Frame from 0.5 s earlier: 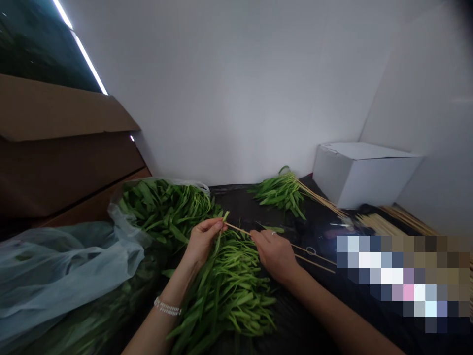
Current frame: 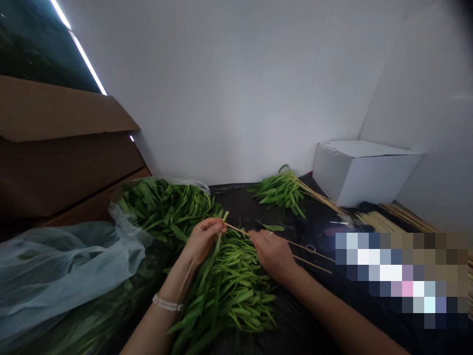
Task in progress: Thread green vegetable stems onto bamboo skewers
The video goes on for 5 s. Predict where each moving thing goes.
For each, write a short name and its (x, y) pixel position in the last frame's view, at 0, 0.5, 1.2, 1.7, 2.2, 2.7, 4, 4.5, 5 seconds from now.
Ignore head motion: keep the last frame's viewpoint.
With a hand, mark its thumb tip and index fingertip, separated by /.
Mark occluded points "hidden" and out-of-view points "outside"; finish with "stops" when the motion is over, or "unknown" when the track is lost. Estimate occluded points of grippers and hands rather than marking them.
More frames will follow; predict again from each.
bamboo skewer: (275, 247) (274, 251) (287, 229) (281, 234) (283, 234) (284, 233) (277, 238) (276, 238) (277, 243)
leafy green stem: (216, 248) (226, 251) (267, 211) (238, 215) (244, 215) (246, 216) (240, 236) stops
leafy green stem: hidden hidden (230, 253) (200, 230) hidden hidden hidden hidden hidden
left hand: (224, 224)/(222, 221) (237, 233)/(235, 232) (237, 256)/(236, 254) (201, 211)/(202, 210) (233, 234)/(225, 211) (238, 255)/(234, 253) (222, 222)/(222, 219) (223, 223)/(222, 221) (225, 225)/(225, 224)
right hand: (254, 239)/(249, 236) (253, 243)/(246, 238) (277, 218)/(268, 206) (271, 226)/(260, 216) (270, 226)/(260, 216) (271, 224)/(260, 215) (260, 234)/(251, 228) (260, 237)/(250, 229) (260, 239)/(249, 231)

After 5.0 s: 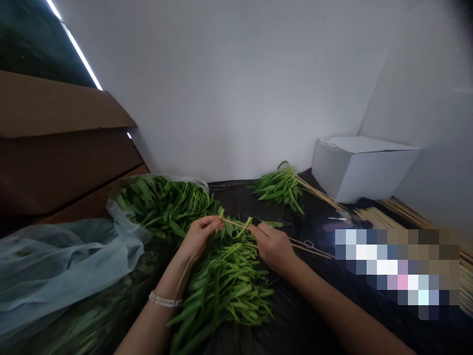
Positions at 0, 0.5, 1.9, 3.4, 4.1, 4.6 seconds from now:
leafy green stem: (239, 235) (239, 237) (242, 236) (247, 224) (249, 224) (244, 233)
leafy green stem: (214, 239) (216, 241) (231, 242) (238, 229) (242, 227) (237, 236)
left hand: (223, 221)/(223, 220) (225, 223)/(225, 223) (241, 235)/(241, 228) (224, 228)/(220, 230) (227, 224)/(226, 223) (216, 212)/(225, 214)
right hand: (259, 234)/(247, 227) (257, 237)/(246, 228) (255, 236)/(246, 228) (263, 222)/(258, 220) (263, 222)/(258, 221) (256, 232)/(250, 228)

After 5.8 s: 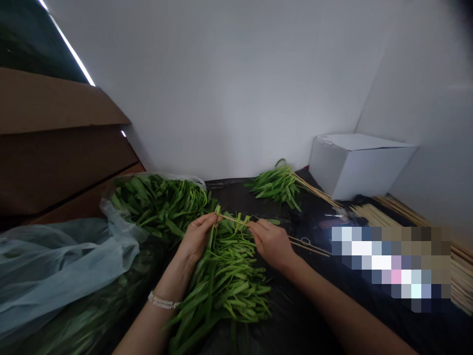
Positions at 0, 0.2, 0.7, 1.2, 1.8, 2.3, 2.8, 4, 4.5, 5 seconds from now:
bamboo skewer: (273, 236) (273, 237) (271, 239) (271, 242) (274, 234) (284, 219) (280, 227) (267, 234) stops
leafy green stem: (210, 246) (210, 246) (211, 247) (218, 249) (223, 241) (242, 219) (231, 225) (221, 246) stops
leafy green stem: hidden hidden hidden hidden hidden (224, 240) (204, 231) (207, 229) (209, 233) (210, 236)
left hand: (219, 217)/(218, 215) (219, 217)/(217, 215) (220, 218)/(219, 218) (229, 225)/(228, 228) (225, 219)/(222, 211) (232, 240)/(230, 241) (211, 212)/(207, 212) (205, 211)/(211, 204) (213, 215)/(210, 207) (218, 216)/(216, 211)
right hand: (253, 229)/(247, 227) (252, 230)/(247, 228) (252, 232)/(245, 230) (250, 235)/(243, 233) (258, 224)/(250, 221) (273, 210)/(265, 202) (262, 218)/(255, 215) (252, 228)/(246, 226) stops

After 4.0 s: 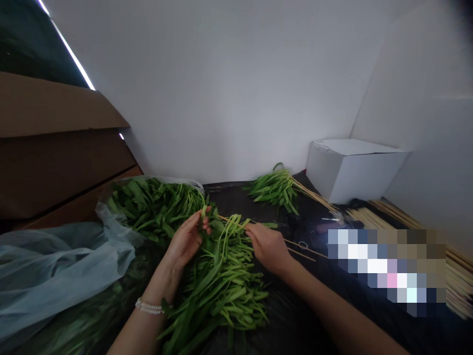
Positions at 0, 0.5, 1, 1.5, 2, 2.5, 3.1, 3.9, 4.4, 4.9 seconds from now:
bamboo skewer: (265, 239) (264, 239) (266, 242) (266, 243) (268, 245) (267, 248) stops
leafy green stem: (219, 250) (219, 250) (219, 252) (218, 253) (220, 255) (218, 258) (217, 258) (222, 263) (222, 265) (222, 268)
leafy green stem: (205, 234) (206, 237) (208, 240) (208, 241) (210, 244) (211, 247) (210, 247) (212, 248) (214, 249) (217, 255)
left hand: (203, 215)/(209, 208) (211, 219)/(208, 211) (216, 220)/(214, 215) (215, 220)/(214, 218) (219, 223)/(218, 224) (220, 224)/(219, 228) (221, 225)/(220, 229) (220, 225)/(220, 226) (224, 227)/(223, 229) (234, 237)/(229, 232)
right hand: (249, 233)/(244, 230) (248, 234)/(243, 231) (248, 236)/(242, 233) (247, 237)/(241, 234) (248, 239)/(241, 235) (249, 240)/(240, 236) (248, 241)/(240, 240) (247, 240)/(240, 241) (246, 242)/(240, 244) (247, 243)/(237, 239)

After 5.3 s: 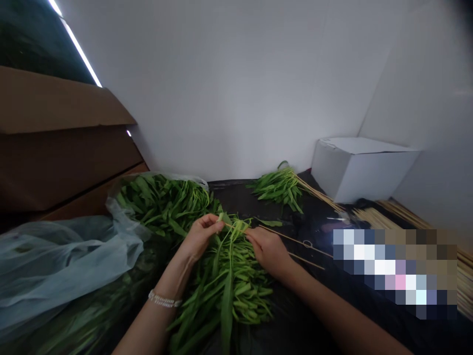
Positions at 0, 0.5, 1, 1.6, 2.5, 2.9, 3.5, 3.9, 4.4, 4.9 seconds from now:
bamboo skewer: (271, 244) (271, 245) (270, 247) (262, 233) (288, 211) (295, 200) (310, 200) stops
bamboo skewer: (293, 240) (293, 240) (293, 240) (293, 240) (293, 240) (293, 240) (293, 240) (300, 239) hidden (224, 263)
leafy green stem: (230, 261) (229, 263) (228, 261) (221, 257) hidden hidden hidden hidden hidden hidden
leafy green stem: (221, 249) (221, 252) (218, 253) (211, 251) hidden hidden hidden hidden hidden hidden
left hand: (226, 224)/(221, 224) (237, 231)/(236, 221) (237, 234)/(236, 231) (231, 228)/(230, 222) (237, 238)/(238, 233) (236, 238)/(238, 235) (235, 236)/(237, 234) (226, 225)/(227, 223) (225, 218)/(229, 225) (239, 232)/(239, 238)
right hand: (251, 237)/(242, 236) (250, 240)/(241, 237) (248, 241)/(239, 242) (250, 235)/(247, 234) (287, 213)/(284, 211) (290, 199)/(287, 196) (292, 191)/(290, 190) (285, 229)/(282, 229) (261, 231)/(251, 237) (245, 229)/(243, 217)

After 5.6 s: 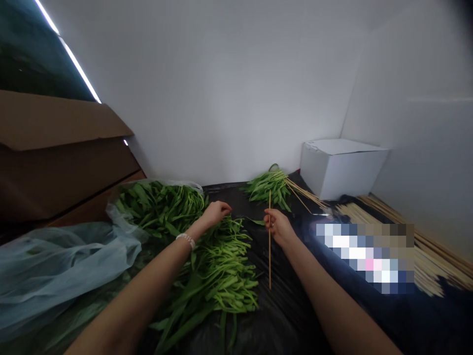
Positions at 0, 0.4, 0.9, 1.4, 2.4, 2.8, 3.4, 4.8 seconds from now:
bamboo skewer: (270, 239) (273, 238) (278, 243) (259, 245) (256, 241) (256, 241) (256, 245) (263, 226)
leafy green stem: hidden (231, 228) (197, 213) (204, 243) (204, 243) (204, 244) (207, 247) (227, 211)
left hand: (230, 212)/(232, 213) (231, 227)/(232, 226) (205, 192)/(207, 190) (211, 223)/(212, 219) (213, 223)/(213, 221) (213, 223)/(213, 222) (218, 227)/(218, 226) (224, 240)/(227, 239)
right hand: (267, 211)/(267, 211) (266, 211)/(267, 211) (260, 215)/(257, 215) (241, 236)/(238, 237) (242, 234)/(237, 232) (241, 236)/(236, 232) (241, 237)/(235, 235) (257, 219)/(249, 210)

